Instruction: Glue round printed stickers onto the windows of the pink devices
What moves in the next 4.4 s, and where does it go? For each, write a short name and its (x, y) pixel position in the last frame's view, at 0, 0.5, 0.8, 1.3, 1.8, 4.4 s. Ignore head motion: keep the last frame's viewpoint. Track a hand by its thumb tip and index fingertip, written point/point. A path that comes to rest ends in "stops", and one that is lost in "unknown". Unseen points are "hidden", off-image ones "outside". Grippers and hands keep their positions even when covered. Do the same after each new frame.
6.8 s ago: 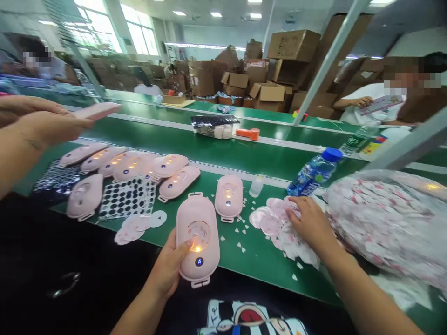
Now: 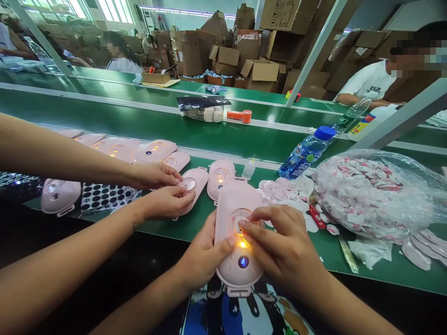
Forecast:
pink device with lit window: (240, 234) (240, 236) (243, 230) (246, 218) (247, 212) (232, 141)
left hand: (237, 236)/(236, 208) (240, 235)/(232, 207) (241, 235)/(235, 204) (241, 231)/(234, 200) (248, 223)/(239, 207) (111, 148)/(121, 141)
right hand: (253, 234)/(241, 227) (248, 238)/(240, 232) (257, 231)/(252, 207) (256, 225)/(262, 188) (254, 227)/(266, 183) (201, 211)/(202, 201)

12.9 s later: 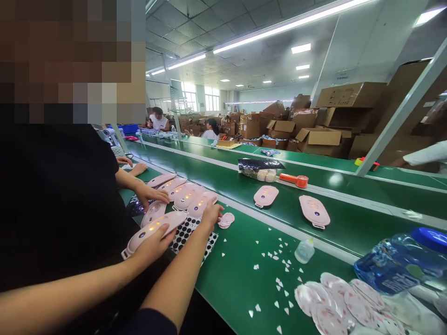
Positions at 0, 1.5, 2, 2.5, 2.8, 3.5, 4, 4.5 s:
pink device with lit window: hidden (231, 254) (231, 254) (231, 254) (231, 254) (247, 248) (285, 273) (306, 300)
round printed sticker: hidden hidden hidden hidden hidden (347, 310) (339, 321) (302, 311)
right hand: (203, 225)/(201, 211) outside outside outside (313, 326)/(303, 319) (348, 316)/(347, 316) (352, 313)/(345, 318) (314, 304)/(321, 327)

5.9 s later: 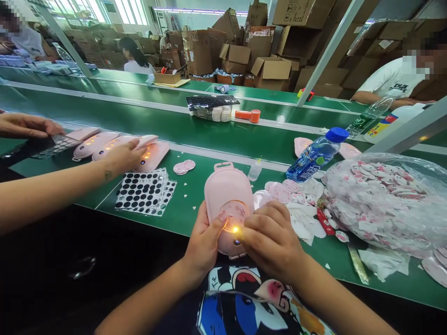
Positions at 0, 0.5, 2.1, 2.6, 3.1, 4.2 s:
clear glue bottle with yellow nozzle: (255, 170) (255, 170) hidden hidden (313, 218) (288, 254)
pink device with lit window: (229, 209) (227, 215) hidden hidden (253, 192) (226, 210)
round printed sticker: (233, 215) (235, 223) hidden hidden (243, 200) hidden
left hand: (225, 211)/(220, 198) (235, 222)/(226, 199) unknown
right hand: (243, 232)/(237, 233) (238, 225)/(231, 222) unknown

